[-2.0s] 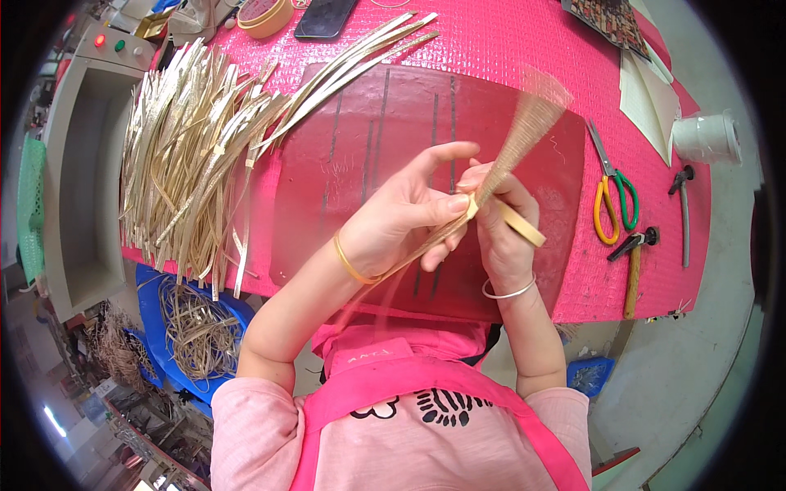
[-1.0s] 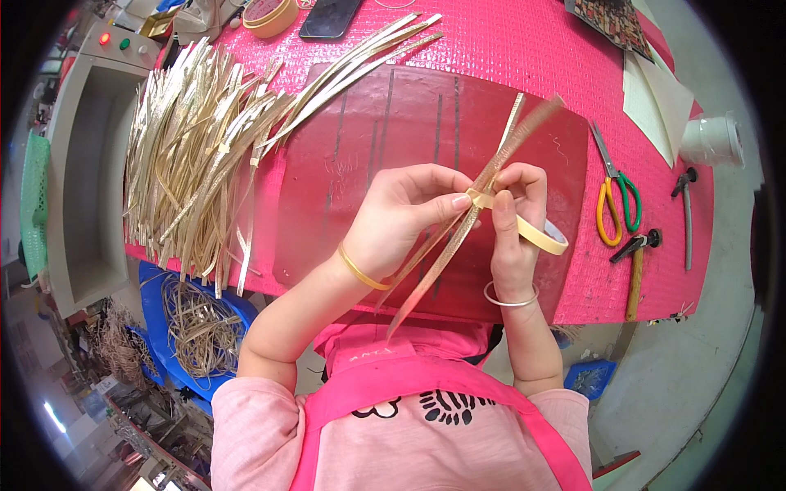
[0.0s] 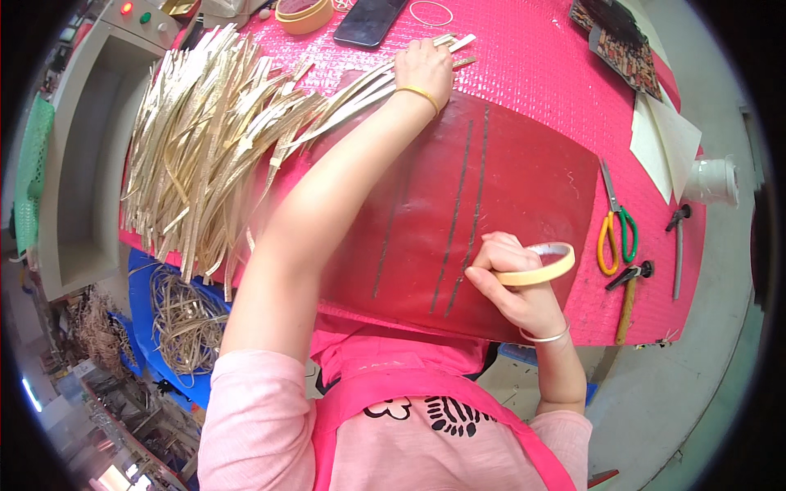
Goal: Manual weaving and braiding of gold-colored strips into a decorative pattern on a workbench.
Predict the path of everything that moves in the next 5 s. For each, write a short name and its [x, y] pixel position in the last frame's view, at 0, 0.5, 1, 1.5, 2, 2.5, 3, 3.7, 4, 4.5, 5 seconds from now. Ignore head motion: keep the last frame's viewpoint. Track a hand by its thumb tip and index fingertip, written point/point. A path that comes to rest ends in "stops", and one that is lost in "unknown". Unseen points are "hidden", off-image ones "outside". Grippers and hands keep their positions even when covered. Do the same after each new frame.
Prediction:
thin yellow tape roll: [537, 264] [600, 202] [595, 231] [602, 237] [617, 222] [586, 271] [569, 282] [548, 278] [546, 276] [543, 284] [545, 263]
pair of gold strips: [375, 88] [484, 179] [498, 232] [507, 242] [508, 242] [494, 231] [503, 241] [495, 231] [500, 232] [500, 240] [485, 226]
left hand: [449, 70]/[437, 58] [525, 152]/[521, 149] [516, 214]/[520, 217] [529, 217]/[537, 226] [501, 244]/[506, 234] [498, 224]/[499, 224] [506, 237]/[505, 236] [494, 233]/[499, 227] [490, 221]/[500, 208] [491, 222]/[503, 219] [481, 230]/[487, 222]
right hand: [470, 274]/[486, 277] [571, 162]/[584, 160] [542, 190]/[574, 183] [550, 192]/[577, 188] [570, 174]/[595, 174] [599, 241]/[568, 198] [516, 242]/[531, 226] [500, 229]/[505, 239] [507, 239]/[510, 230] [500, 247]/[518, 235] [484, 226]/[490, 230]

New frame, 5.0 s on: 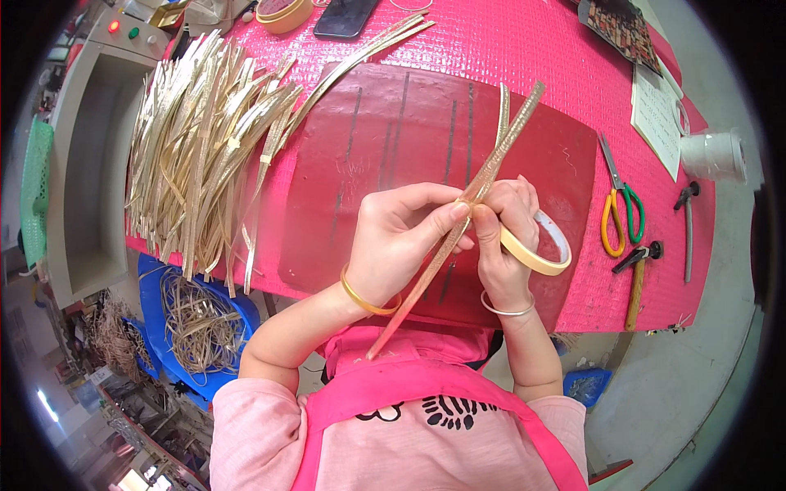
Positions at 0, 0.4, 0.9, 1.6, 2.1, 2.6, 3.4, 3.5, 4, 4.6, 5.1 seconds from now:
thin yellow tape roll: [537, 243] [535, 235] [545, 264] [605, 178] [618, 197] [622, 197] [573, 250] [568, 242] [571, 264] [561, 247] [544, 238]
pair of gold strips: [467, 206] [245, 156] [254, 194] stops
pair of gold strips: hidden hidden [395, 29] [491, 175] [504, 210] [506, 209] [489, 211] [490, 215] [496, 212] [491, 204] [503, 217]
left hand: [461, 211]/[470, 203] [236, 163]/[249, 161] [397, 25]/[383, 26] [517, 148]/[520, 168] [526, 187]/[529, 206] [520, 194]/[532, 207] [491, 205]/[498, 207] [491, 209]/[499, 209] [498, 210]/[501, 212] [492, 206]/[500, 203] [490, 198]/[510, 177]
right hand: [467, 207]/[476, 210] [486, 273]/[497, 273] [484, 259]/[493, 267] [558, 127]/[581, 118] [555, 139]/[586, 131] [563, 133]/[592, 129] [564, 218]/[545, 157] [567, 213]/[563, 141] [521, 218]/[524, 231] [502, 201]/[507, 213] [504, 211]/[498, 203]

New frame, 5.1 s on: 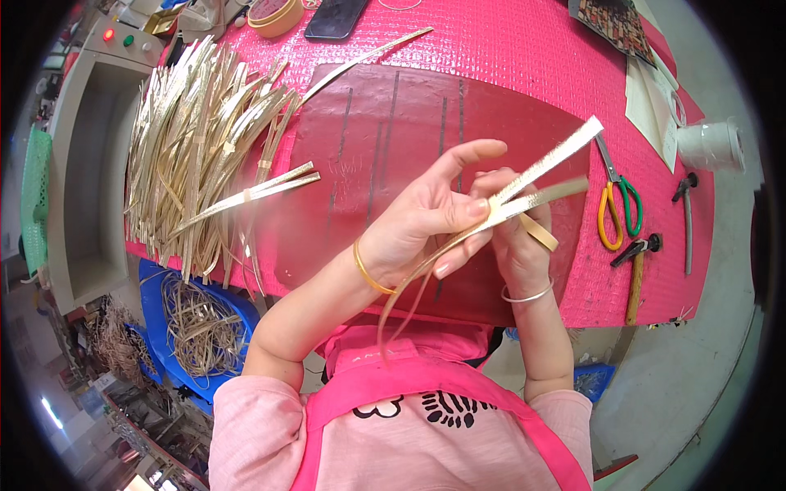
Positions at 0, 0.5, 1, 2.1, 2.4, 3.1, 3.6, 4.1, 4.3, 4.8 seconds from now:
thin yellow tape roll: [536, 231] [539, 250] [532, 238] [412, 60] [437, 109] [431, 88] [199, 10] outside outside [295, 22]
pair of gold strips: [494, 211] [490, 212] [473, 190] [286, 187] [256, 189] stops
single gold strip: [361, 58] [361, 58] [361, 58] [357, 66] [380, 124] stops
tied bundle of gold strips: hidden hidden hidden [144, 36] [144, 25] [160, 22] outside [164, 12] [168, 20] [186, 23]
single gold strip: hidden hidden hidden hidden hidden hidden hidden [171, 8] [178, 8] [211, 24]
left hand: [477, 192]/[499, 170] [473, 192]/[490, 183] [462, 182]/[474, 184] [255, 149]/[232, 111] [144, 55]/[148, 49] outside unknown
right hand: [493, 205]/[488, 197] [497, 211]/[505, 200] [486, 192]/[498, 187] [378, 56]/[375, 53] [403, 109]/[393, 108] [401, 94]/[379, 80] [160, 29]/[166, 10] [189, 27]/[203, 14] [188, 9]/[205, 3] [243, 52]/[259, 41]

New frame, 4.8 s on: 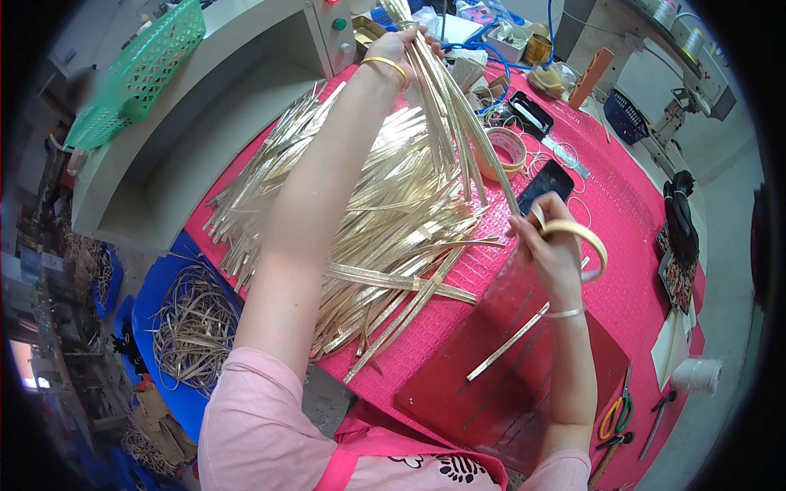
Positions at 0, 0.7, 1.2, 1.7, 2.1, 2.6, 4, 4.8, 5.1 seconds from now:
thin yellow tape roll: [572, 249] [565, 374] [603, 280] [626, 378] [602, 441] [613, 432] [631, 439] [625, 424] [627, 420]
single gold strip: [526, 328] [526, 328] [511, 305] [561, 351] [522, 438] [544, 421] [563, 416] [547, 419] [551, 413]
tied bundle of gold strips: [440, 92] [451, 77] [451, 77] [451, 77] hidden hidden hidden hidden hidden
single gold strip: [485, 141] [540, 276] [531, 306] [566, 363] [542, 455] [547, 451] [575, 433] [557, 431] [561, 424]
left hand: [410, 25]/[425, 29] [575, 221]/[543, 210] [572, 291]/[581, 280] [577, 363]/[582, 359] [553, 459]/[551, 452] [564, 441]/[559, 442] [579, 434]/[578, 425] [557, 433]/[552, 428] [567, 423]/[564, 418]
right hand: [513, 218]/[530, 222] [527, 335]/[538, 336] [578, 255]/[588, 261] [630, 351]/[638, 345] [589, 426]/[605, 410] [609, 412]/[623, 397] [629, 412]/[643, 406] [616, 397]/[631, 390] [616, 393]/[633, 386]

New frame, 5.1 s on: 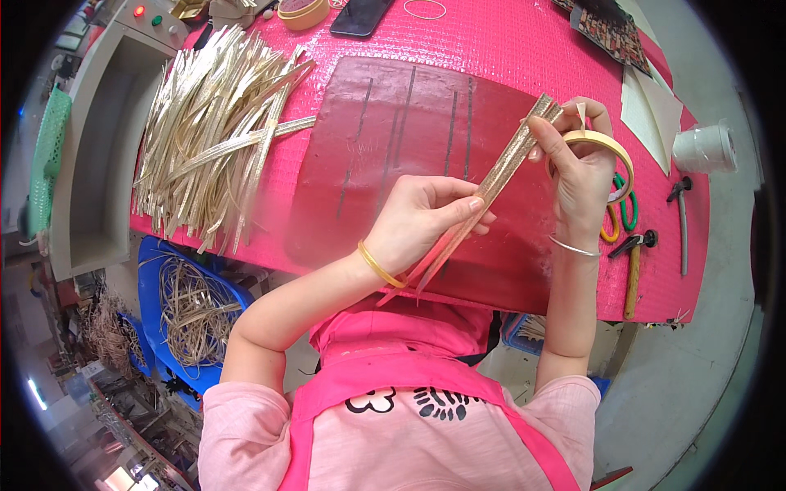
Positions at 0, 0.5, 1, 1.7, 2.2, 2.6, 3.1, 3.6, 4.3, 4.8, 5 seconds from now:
thin yellow tape roll: [592, 167] [556, 216] [573, 244] [530, 242] [530, 234] [533, 222] [547, 191] [540, 132] [546, 139] stops
single gold strip: [479, 204] [476, 188] [473, 182] [473, 184] [477, 185] [481, 177] [468, 204] [400, 147] [402, 154] [404, 172] [427, 187]
single gold strip: [474, 201] [472, 188] [470, 182] [471, 182] [475, 184] [480, 177] [465, 204] [398, 159] [404, 157] [410, 173] [427, 187]
yellow and green scissors: [620, 206] [620, 206] [620, 206] [620, 206] [620, 206] [620, 206] [620, 206] [620, 206] [633, 215] [526, 271] [526, 274]
left hand: [480, 196]/[487, 196] [474, 185]/[485, 188] [468, 174]/[480, 177] [464, 180]/[479, 179] [463, 183]/[465, 155] [470, 171]/[476, 166] [463, 199]/[470, 199] [396, 76]/[399, 75] [397, 161]/[420, 154] [460, 188]/[498, 161] [458, 204]/[494, 179]
right hand: [534, 124]/[562, 110] [575, 187]/[567, 121] [534, 194]/[530, 208] [484, 187]/[491, 197] [483, 194]/[500, 182] [489, 176]/[504, 172] [477, 200]/[489, 209] [542, 162]/[544, 123] [625, 231]/[650, 201] [557, 318]/[510, 251] [551, 310]/[508, 255]

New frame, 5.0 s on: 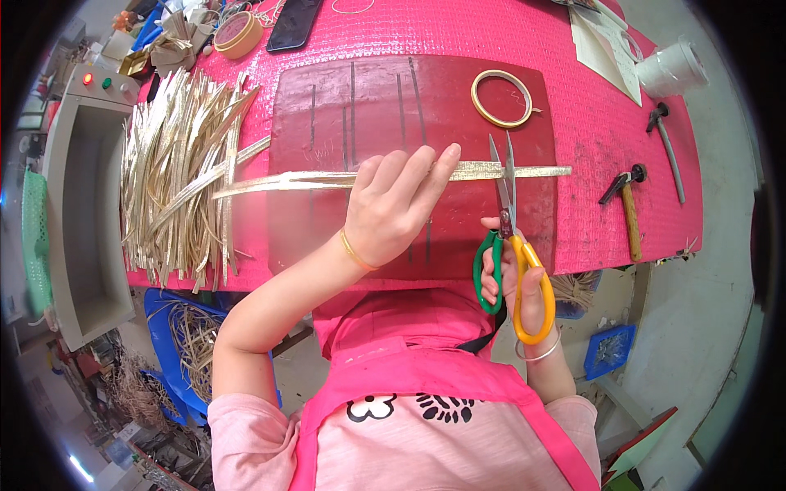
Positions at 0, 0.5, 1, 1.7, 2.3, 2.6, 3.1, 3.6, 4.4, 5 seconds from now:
thin yellow tape roll: [501, 98] [501, 98] [499, 99] [514, 81] stops
pair of gold strips: [230, 166] [230, 166] [230, 166] [227, 183] [269, 183] [255, 183] [276, 203] [281, 212] [295, 210] [264, 184]
single gold strip: [393, 177] [379, 152] [346, 175] [345, 192] [359, 148] [344, 146] [326, 178] [333, 189] [322, 178] [297, 166]
single gold strip: [393, 177] [379, 152] [346, 175] [345, 192] [359, 148] [344, 146] [326, 178] [333, 189] [322, 178] [297, 166]
yellow and green scissors: [508, 238] [598, 184] [587, 126] stops
left hand: [422, 185]/[450, 150] [493, 189]/[491, 171] [282, 362]/[272, 345] [233, 176]/[232, 173] [266, 199]/[275, 168] [267, 194]/[281, 164] [275, 202]/[280, 187] [293, 217]/[288, 202] [286, 216]/[280, 197] [274, 190]/[269, 186]
right hand: [542, 270]/[489, 224] [584, 181]/[599, 163] [538, 106]/[521, 98] [323, 195]/[332, 183] [360, 136]/[361, 131] [333, 158]/[330, 145] [321, 193]/[319, 181] [325, 199]/[326, 184] [314, 189]/[306, 187] [301, 180]/[287, 171]

